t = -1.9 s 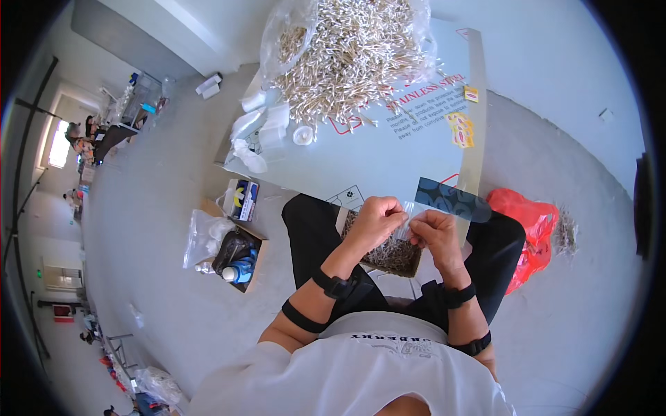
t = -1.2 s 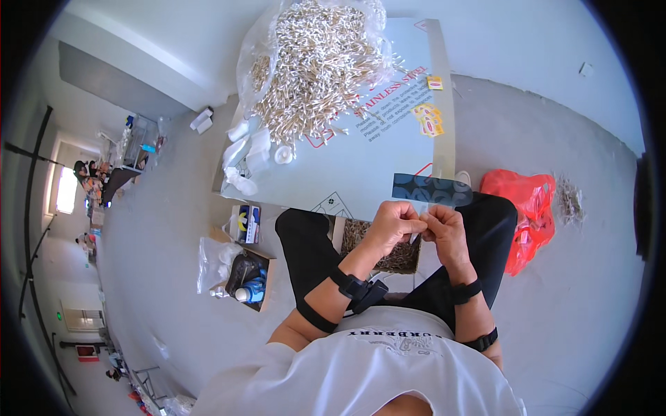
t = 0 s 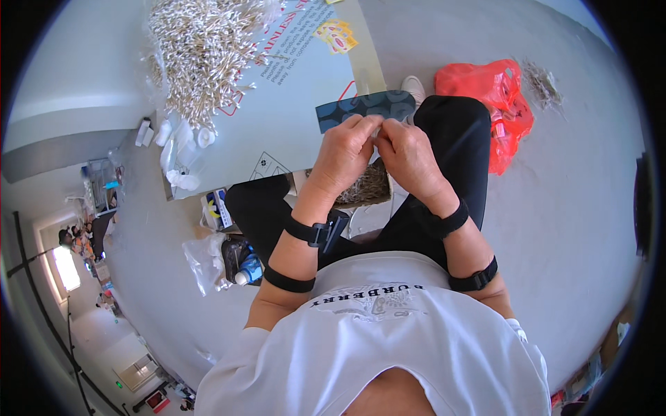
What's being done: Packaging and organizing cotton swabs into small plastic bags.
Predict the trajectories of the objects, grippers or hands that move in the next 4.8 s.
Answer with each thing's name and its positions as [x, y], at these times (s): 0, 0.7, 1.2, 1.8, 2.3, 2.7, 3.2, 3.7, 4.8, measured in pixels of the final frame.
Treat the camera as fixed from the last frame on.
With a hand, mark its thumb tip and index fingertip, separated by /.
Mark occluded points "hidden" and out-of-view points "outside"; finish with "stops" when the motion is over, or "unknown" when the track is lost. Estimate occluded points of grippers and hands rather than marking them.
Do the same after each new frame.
small clear plastic bag: [377, 132] [428, 91] [418, 98] [396, 105] [404, 107] [400, 100] stops
small bunch of cotton swabs: hidden hidden hidden hidden hidden hidden [255, 90] [296, 116] [300, 117]
left hand: [369, 133]/[374, 125] [410, 84]/[415, 80] [397, 90]/[403, 88] [375, 92]/[374, 91] [360, 91]/[353, 84] [237, 114]/[228, 106] [247, 108]/[235, 89] [242, 98]/[241, 93] [293, 160]/[297, 162]
right hand: [373, 136]/[387, 137] [425, 100]/[420, 105] [410, 108]/[408, 112] [380, 121]/[388, 133] [399, 132]/[403, 139] [318, 103]/[324, 104] [261, 90]/[264, 84] [309, 117]/[311, 112] [313, 116]/[310, 110]

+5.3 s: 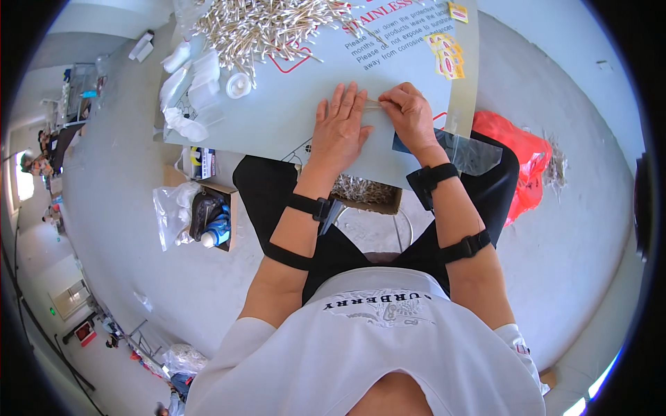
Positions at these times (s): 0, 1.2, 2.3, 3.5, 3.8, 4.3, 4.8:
small bunch of cotton swabs: [374, 104] [381, 97] [388, 111] [391, 116] stops
left hand: [365, 129]/[363, 91] [369, 115]/[372, 91] [389, 138]/[383, 93] [349, 98]/[340, 74] [326, 49]/[328, 23] [321, 34]/[313, 7] [361, 84]/[362, 59]
right hand: [384, 106]/[382, 102] [399, 97]/[395, 93] [395, 120]/[395, 114] [403, 86]/[411, 79] [354, 37]/[373, 23] [373, 51]/[378, 50] [402, 76]/[401, 69]

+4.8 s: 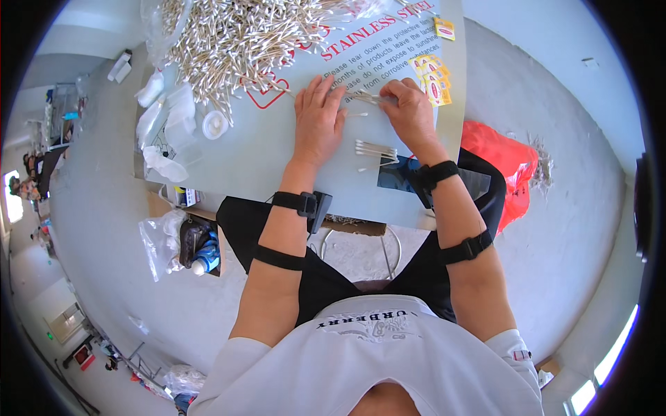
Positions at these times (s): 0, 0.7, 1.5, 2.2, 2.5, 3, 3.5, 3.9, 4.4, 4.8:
small bunch of cotton swabs: [376, 151] [376, 151] [372, 144] [374, 138] [374, 138] [381, 152] [392, 154] [382, 149] [386, 163] [387, 159]
left hand: [342, 113]/[343, 86] [346, 122]/[349, 111] [331, 123]/[333, 114] [263, 94]/[272, 71] [278, 88]/[274, 63] [370, 142]/[356, 104] [387, 159]/[379, 118] [352, 135]/[359, 111] [365, 152]/[355, 122] [368, 155]/[363, 125]
right hand: [385, 102]/[385, 95] [387, 94]/[388, 92] [374, 120]/[377, 119] [292, 89]/[294, 87] [353, 95]/[354, 95] [391, 128]/[392, 127] [418, 137]/[414, 130] [405, 130]/[404, 125] [404, 127]/[405, 117] [396, 127]/[398, 126]

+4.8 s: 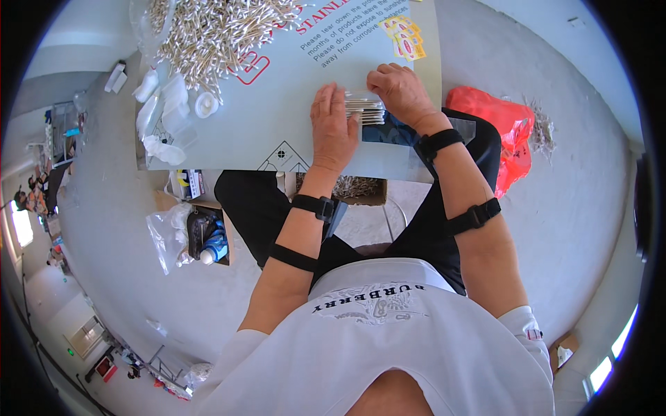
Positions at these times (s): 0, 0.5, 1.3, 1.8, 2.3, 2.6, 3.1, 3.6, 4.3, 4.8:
small bunch of cotton swabs: [364, 110] [368, 110] [382, 115] [383, 121] [382, 120] [382, 120] [379, 121] [376, 119] [376, 118] [384, 120]
left hand: [352, 117]/[343, 88] [342, 98]/[325, 75] [382, 128]/[366, 90] [374, 108]/[357, 78] [361, 103]/[364, 102] [363, 104]/[364, 104] [357, 99]/[353, 98] [285, 98]/[281, 101] [293, 82]/[292, 81] [362, 94]/[368, 88]
right hand: [377, 88]/[378, 87] [394, 93]/[391, 78] [396, 95]/[392, 92] [401, 100]/[399, 84] [391, 116]/[391, 110] [392, 117]/[391, 114] [392, 117]/[392, 113] [399, 115]/[398, 111] [397, 116]/[397, 111] [407, 98]/[405, 83]

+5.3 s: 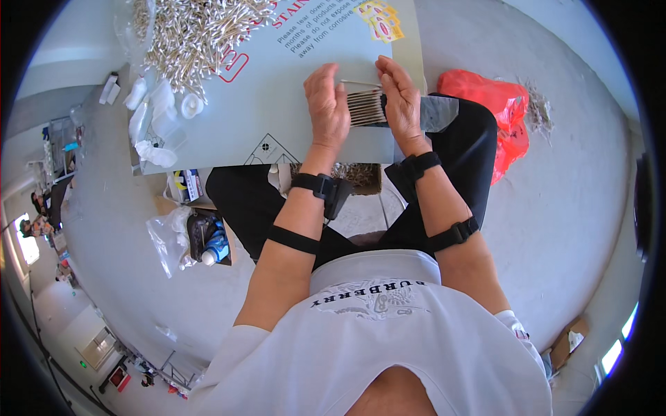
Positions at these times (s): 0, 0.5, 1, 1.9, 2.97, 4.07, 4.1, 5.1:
left hand: [345, 86]/[339, 66] [353, 115]/[341, 78] [349, 87]/[331, 64] [355, 90]/[340, 64] unknown
right hand: [383, 75]/[380, 63] [383, 85]/[375, 66] [374, 84]/[368, 73] [380, 93]/[382, 74] [390, 118]/[389, 112] [390, 118]/[389, 116] [390, 118]/[390, 116] [388, 120]/[387, 110]

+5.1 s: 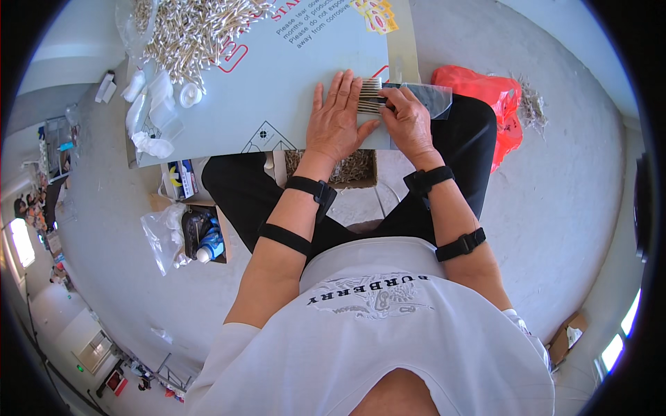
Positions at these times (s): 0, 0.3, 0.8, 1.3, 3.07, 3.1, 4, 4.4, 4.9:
small bunch of cotton swabs: [367, 96] [367, 95] [367, 96] [367, 96] hidden hidden [392, 95] stops
right hand: [384, 108]/[382, 99] [384, 110]/[381, 94] [383, 109]/[380, 91] [385, 113]/[383, 75] [405, 99]/[409, 100] stops

